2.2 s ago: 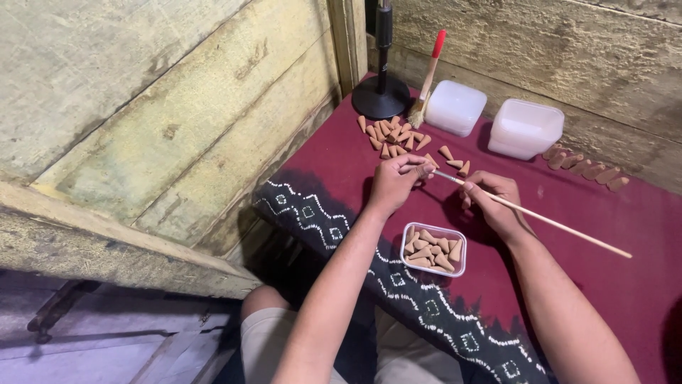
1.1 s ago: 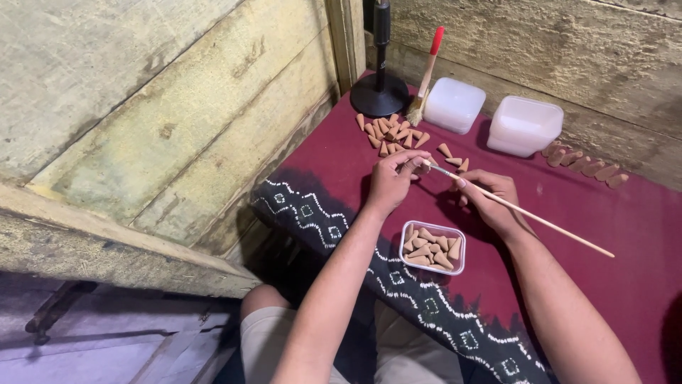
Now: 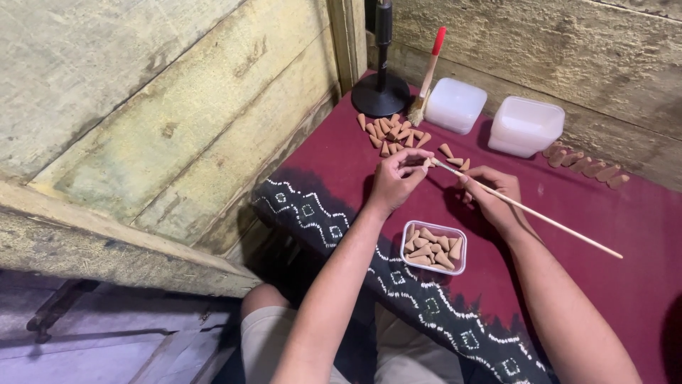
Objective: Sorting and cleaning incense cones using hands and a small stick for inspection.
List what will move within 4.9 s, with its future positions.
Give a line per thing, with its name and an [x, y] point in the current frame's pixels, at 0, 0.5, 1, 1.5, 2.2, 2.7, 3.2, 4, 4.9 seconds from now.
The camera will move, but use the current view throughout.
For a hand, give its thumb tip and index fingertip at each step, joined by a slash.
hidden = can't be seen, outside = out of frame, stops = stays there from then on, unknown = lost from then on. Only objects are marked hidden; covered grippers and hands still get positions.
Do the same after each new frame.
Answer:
left hand: [429, 170]/[432, 154] [428, 166]/[432, 156] [426, 163]/[430, 153] [430, 165]/[431, 154] [427, 162]/[430, 152] [422, 156]/[425, 148] [408, 153]/[416, 138] [420, 209]/[421, 205] [459, 267]/[456, 255]
right hand: [461, 177]/[458, 179] [461, 178]/[458, 181] [461, 180]/[459, 182] [465, 176]/[460, 177] [460, 180]/[456, 181] [467, 171]/[463, 174] [477, 164]/[474, 170] stops

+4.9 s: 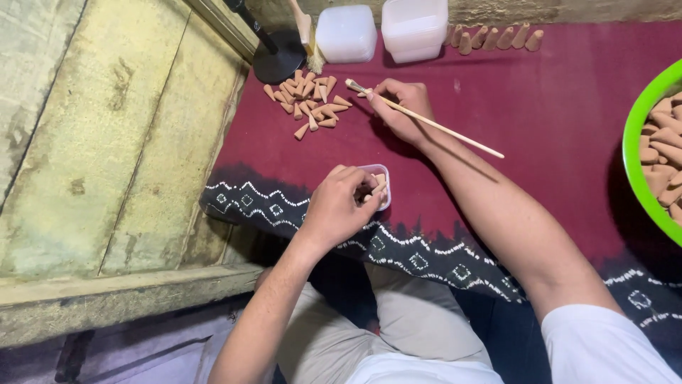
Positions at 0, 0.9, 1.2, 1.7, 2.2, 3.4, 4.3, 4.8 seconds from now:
long thin wooden paintbrush: [425, 119] [416, 131] [414, 134] [417, 138] [425, 136] [432, 131] [428, 131] [426, 134]
tan incense cone: [370, 194] [312, 170] [279, 154] [293, 114] [294, 109] stops
left hand: [380, 198]/[373, 189] [321, 162]/[319, 149] [282, 152]/[287, 143] [297, 106]/[304, 108] [297, 101]/[301, 100] stops
right hand: [373, 93]/[372, 101] [381, 94]/[367, 74] [376, 99]/[364, 87] [372, 103]/[358, 95] [369, 100]/[355, 95] [371, 97]/[358, 94] [365, 100]/[352, 98] [365, 105]/[352, 104]

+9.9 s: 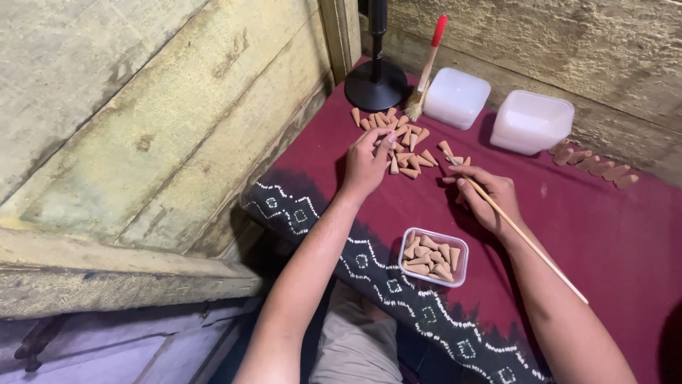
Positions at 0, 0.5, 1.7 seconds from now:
long thin wooden paintbrush: [517, 229] [516, 229] [540, 204]
tan incense cone: [386, 138] [391, 143] [428, 170]
left hand: [392, 135]/[393, 134] [399, 143]/[400, 131] [427, 180]/[432, 157]
right hand: [459, 180]/[447, 169] [460, 178]/[448, 169] [463, 175]/[463, 177]

